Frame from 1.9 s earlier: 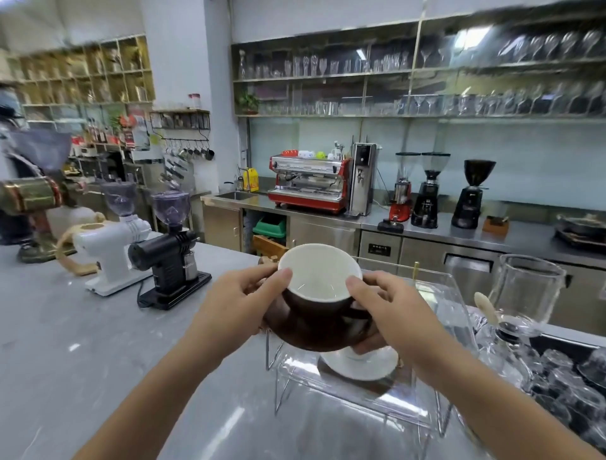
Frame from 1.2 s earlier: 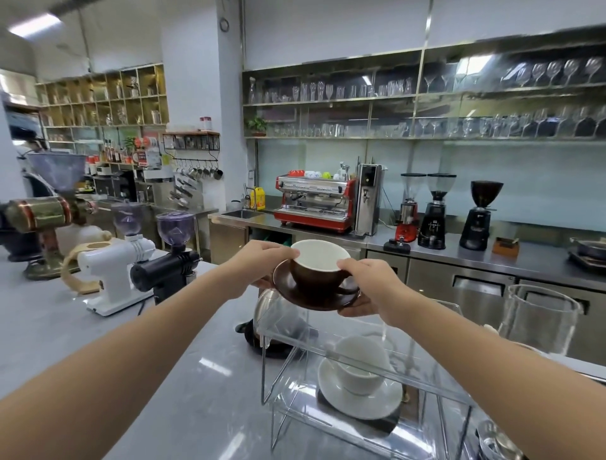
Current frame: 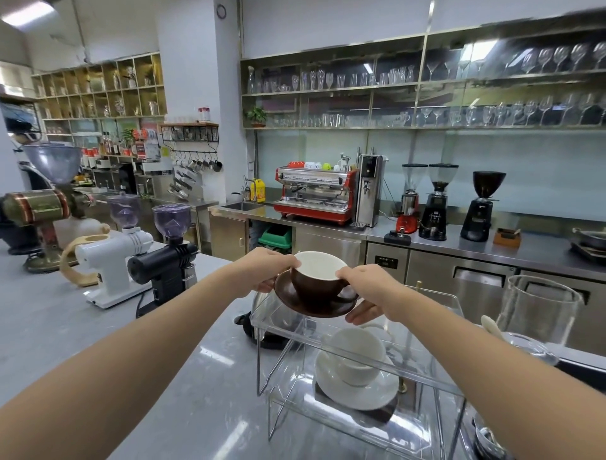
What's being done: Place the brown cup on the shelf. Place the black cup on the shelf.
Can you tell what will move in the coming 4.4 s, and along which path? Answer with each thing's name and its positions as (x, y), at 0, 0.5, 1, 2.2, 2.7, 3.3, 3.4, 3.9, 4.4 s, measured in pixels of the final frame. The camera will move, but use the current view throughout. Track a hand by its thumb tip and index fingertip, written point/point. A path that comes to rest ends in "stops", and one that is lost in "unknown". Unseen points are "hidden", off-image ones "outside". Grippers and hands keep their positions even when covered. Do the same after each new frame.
brown cup with saucer: (317, 284) (319, 285) (318, 282) (302, 275) stops
left hand: (298, 261)/(295, 272) (299, 260)/(292, 278) (294, 257)/(280, 272) outside/(525, 459) outside outside outside outside outside
right hand: (339, 275)/(339, 285) (341, 271)/(341, 285) (352, 269)/(357, 286) outside outside outside outside outside outside

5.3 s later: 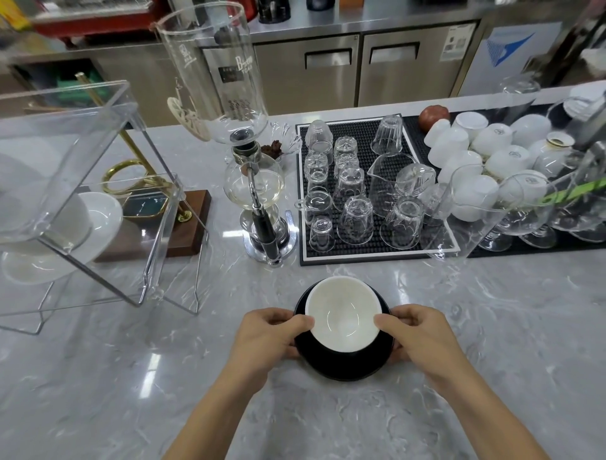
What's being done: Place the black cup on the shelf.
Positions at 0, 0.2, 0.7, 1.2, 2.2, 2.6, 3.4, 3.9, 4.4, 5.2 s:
black cup with saucer: (344, 326) (343, 327) (344, 327) (341, 329) (236, 354) hidden hidden outside outside outside
left hand: (311, 323)/(306, 327) (310, 321)/(304, 325) (312, 314)/(305, 320) (312, 322)/(305, 320) (216, 341)/(208, 295) outside unknown
right hand: (375, 322)/(377, 318) (374, 322)/(376, 322) (372, 318)/(375, 328) (371, 319)/(372, 326) (321, 319)/(323, 279) (205, 302)/(226, 195) outside outside outside/(16, 39) (3, 59)/(84, 88)

